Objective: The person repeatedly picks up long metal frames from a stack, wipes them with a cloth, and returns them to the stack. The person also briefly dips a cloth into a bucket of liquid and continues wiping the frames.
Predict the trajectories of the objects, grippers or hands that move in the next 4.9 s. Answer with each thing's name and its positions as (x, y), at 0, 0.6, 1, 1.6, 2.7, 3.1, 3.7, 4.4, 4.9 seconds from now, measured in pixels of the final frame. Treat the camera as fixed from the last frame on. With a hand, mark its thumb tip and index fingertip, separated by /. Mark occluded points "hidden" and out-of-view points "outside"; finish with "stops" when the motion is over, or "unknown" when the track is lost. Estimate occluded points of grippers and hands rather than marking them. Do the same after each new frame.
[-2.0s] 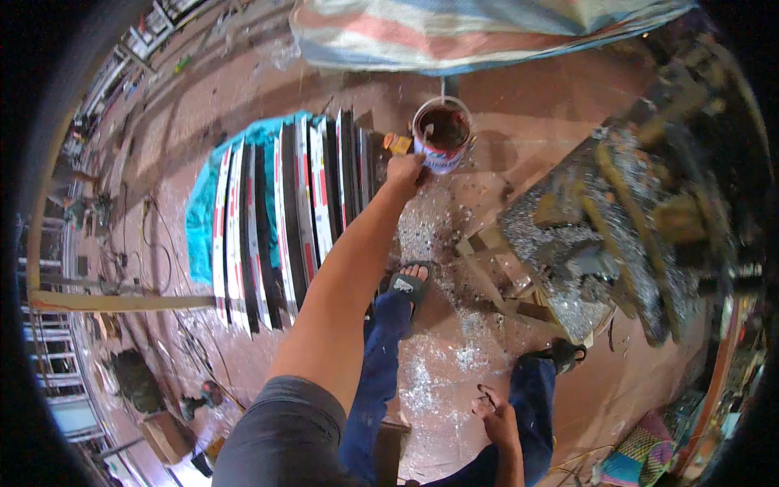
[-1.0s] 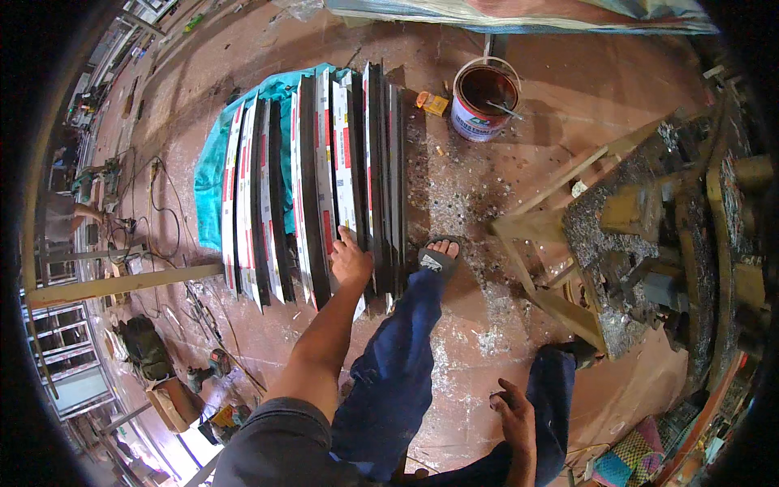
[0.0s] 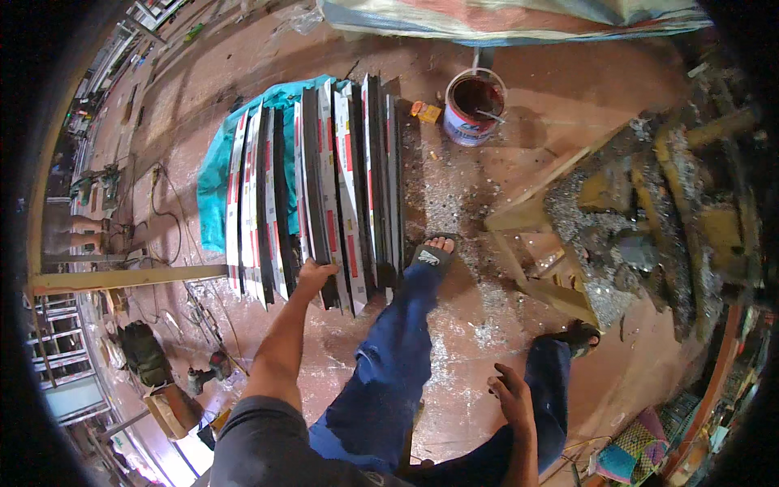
long dark metal frame profile with red-and-white film: (315, 197) outside outside outside hidden hidden hidden hidden hidden
left hand: (335, 267)/(323, 266) (279, 353)/(317, 340) (439, 479)/(440, 453) (535, 469)/(532, 450) (644, 476)/(638, 455) outside/(649, 473) (684, 443)/(672, 435) (682, 438)/(671, 431) (680, 437)/(669, 428)
right hand: (491, 381)/(498, 366) (439, 431)/(440, 396) outside/(451, 469) outside outside outside outside outside outside

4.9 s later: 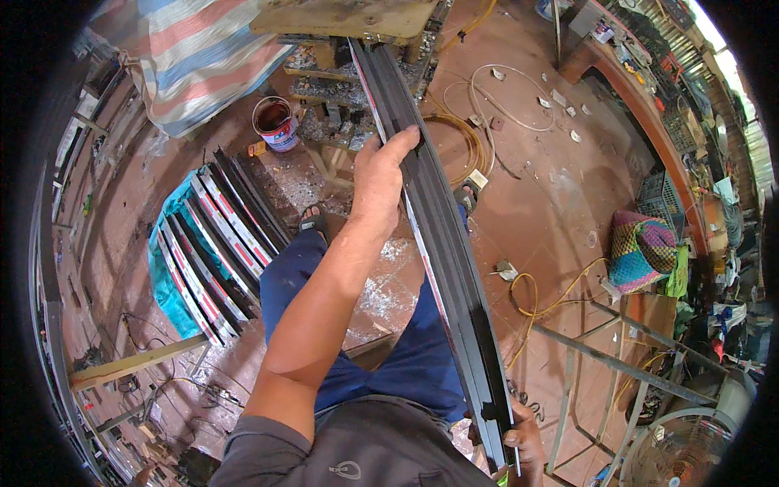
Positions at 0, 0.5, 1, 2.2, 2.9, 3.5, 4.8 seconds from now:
long dark metal frame profile with red-and-white film: (438, 231) (441, 244) (449, 251) (703, 349) (468, 308) (448, 261) (433, 223)
left hand: (409, 128)/(416, 138) (413, 130)/(415, 136) (332, 264)/(364, 269) (360, 328)/(385, 332) (460, 283)/(461, 283) (420, 144)/(425, 171) (389, 82)/(404, 110)
right hand: (503, 440)/(487, 386) (504, 437)/(485, 385) (507, 420)/(482, 364) (653, 350)/(660, 332) (475, 412)/(480, 357) (485, 448)/(504, 388) (473, 442)/(496, 365)

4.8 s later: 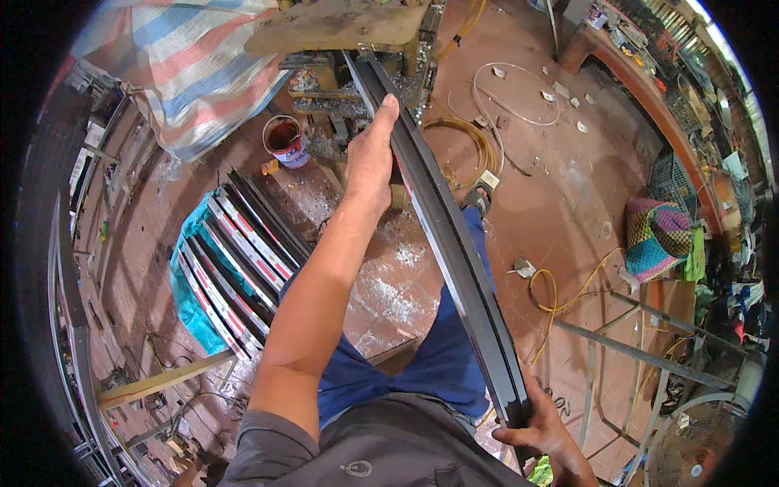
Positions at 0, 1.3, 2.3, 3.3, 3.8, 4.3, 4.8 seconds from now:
long dark metal frame profile with red-and-white film: (443, 231) (445, 235) (425, 291) (274, 293) (206, 301) (214, 298) (214, 304)
left hand: (390, 100)/(407, 125) (394, 100)/(407, 123) (390, 300)/(407, 304) (339, 303)/(347, 294) (232, 320)/(220, 324) (247, 305)/(229, 307) (270, 301)/(263, 306)
right hand: (493, 437)/(513, 362) (493, 430)/(515, 360) (509, 406)/(528, 337) (357, 367)/(347, 312) (409, 294)/(416, 289) (402, 296)/(409, 292) (402, 290)/(408, 284)

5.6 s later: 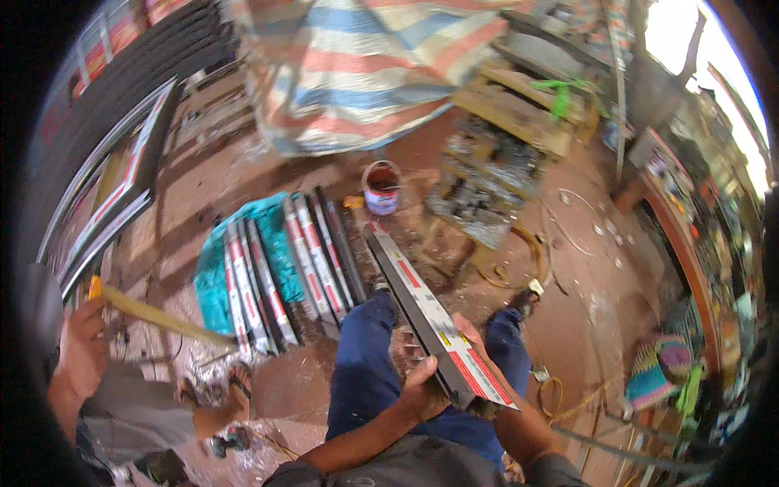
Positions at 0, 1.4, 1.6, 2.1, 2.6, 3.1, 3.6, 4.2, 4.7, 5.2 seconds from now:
long dark metal frame profile with red-and-white film: (426, 314) (532, 309) (535, 306) (539, 301) (539, 296) (540, 286) (542, 285) (545, 291) (544, 304) (548, 308)
left hand: (426, 355)/(456, 348) (550, 303)/(539, 299) (550, 303)/(541, 297) (559, 300)/(548, 294) (548, 260)/(542, 263) (549, 260)/(543, 263) (551, 262)/(543, 261) (553, 259)/(546, 262) (535, 275)/(524, 265) (418, 357)/(429, 360)
right hand: (459, 322)/(430, 336) (535, 478)/(531, 449) (543, 475)/(534, 449) (554, 472)/(534, 453) (554, 454)/(539, 434) (563, 449)/(544, 431) (565, 451)/(541, 437) (563, 446)/(541, 430) (567, 443)/(547, 419) (553, 386)/(552, 352)

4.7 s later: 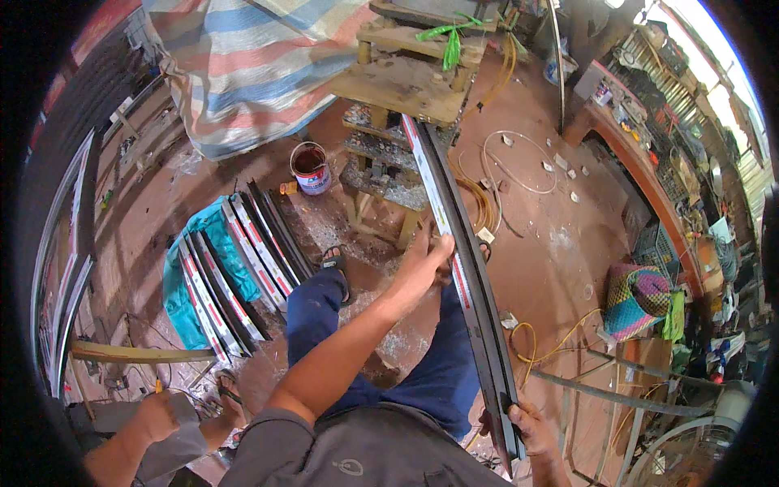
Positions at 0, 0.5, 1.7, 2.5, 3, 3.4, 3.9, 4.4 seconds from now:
long dark metal frame profile with red-and-white film: (466, 268) (467, 275) (486, 330) (474, 305) (467, 277) (473, 273) stops
left hand: (448, 241)/(442, 229) (360, 336)/(376, 334) (492, 345)/(491, 322) (466, 239)/(467, 242) (454, 195)/(444, 205) (454, 190)/(447, 200) (457, 189)/(453, 198) (456, 183)/(450, 191)
right hand: (516, 411)/(498, 383) (481, 358)/(484, 317) (508, 351)/(487, 329) (507, 440)/(496, 408) (504, 407)/(490, 369) (513, 406)/(492, 380) (510, 407)/(493, 385) (513, 401)/(494, 377)

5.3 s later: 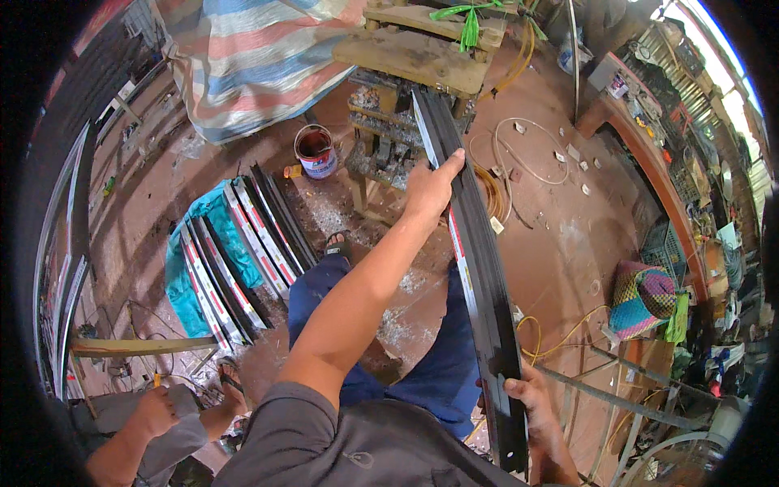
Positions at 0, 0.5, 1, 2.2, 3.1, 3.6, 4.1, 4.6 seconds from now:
long dark metal frame profile with red-and-white film: (480, 262) (477, 251) (476, 241) (470, 224) (486, 234) (477, 281) (413, 313) (269, 313)
left hand: (460, 155)/(455, 166) (463, 159)/(457, 166) (460, 152)/(454, 162) (464, 156)/(449, 162) (382, 308)/(394, 317) (393, 316)/(399, 325) (406, 352)/(414, 341) (295, 345)/(288, 324)
right hand: (509, 384)/(495, 357) (510, 393)/(495, 367) (505, 384)/(493, 368) (508, 371)/(499, 354) (526, 352)/(509, 346) (511, 357)/(495, 355) (451, 348)/(438, 346) (302, 327)/(304, 303)

